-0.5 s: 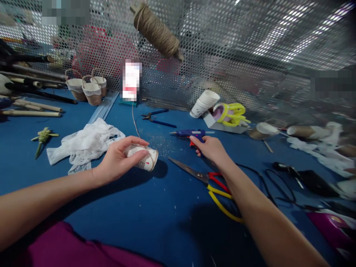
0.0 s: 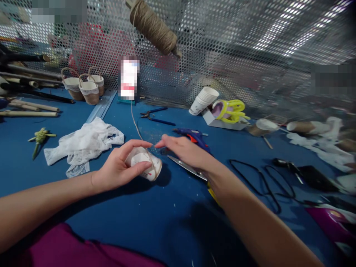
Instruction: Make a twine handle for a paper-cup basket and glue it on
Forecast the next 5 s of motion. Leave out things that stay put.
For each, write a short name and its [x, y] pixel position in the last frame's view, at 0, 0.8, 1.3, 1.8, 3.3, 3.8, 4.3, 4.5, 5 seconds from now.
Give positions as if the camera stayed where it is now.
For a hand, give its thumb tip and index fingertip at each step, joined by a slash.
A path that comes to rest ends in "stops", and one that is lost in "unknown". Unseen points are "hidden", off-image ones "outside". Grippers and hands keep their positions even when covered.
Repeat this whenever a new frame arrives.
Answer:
jute twine strand: [136, 125] [152, 120] [150, 122] [153, 120] [145, 122] stops
left hand: [149, 163]/[150, 147] [150, 157]/[148, 143] [149, 157]/[148, 144] [149, 156]/[148, 145] [146, 153]/[145, 143] [146, 153]/[146, 143] [146, 150]/[145, 142] stops
right hand: [160, 136]/[155, 149] [156, 136]/[158, 140] [157, 136]/[159, 142] [160, 133]/[162, 139] [152, 141]/[155, 148] stops

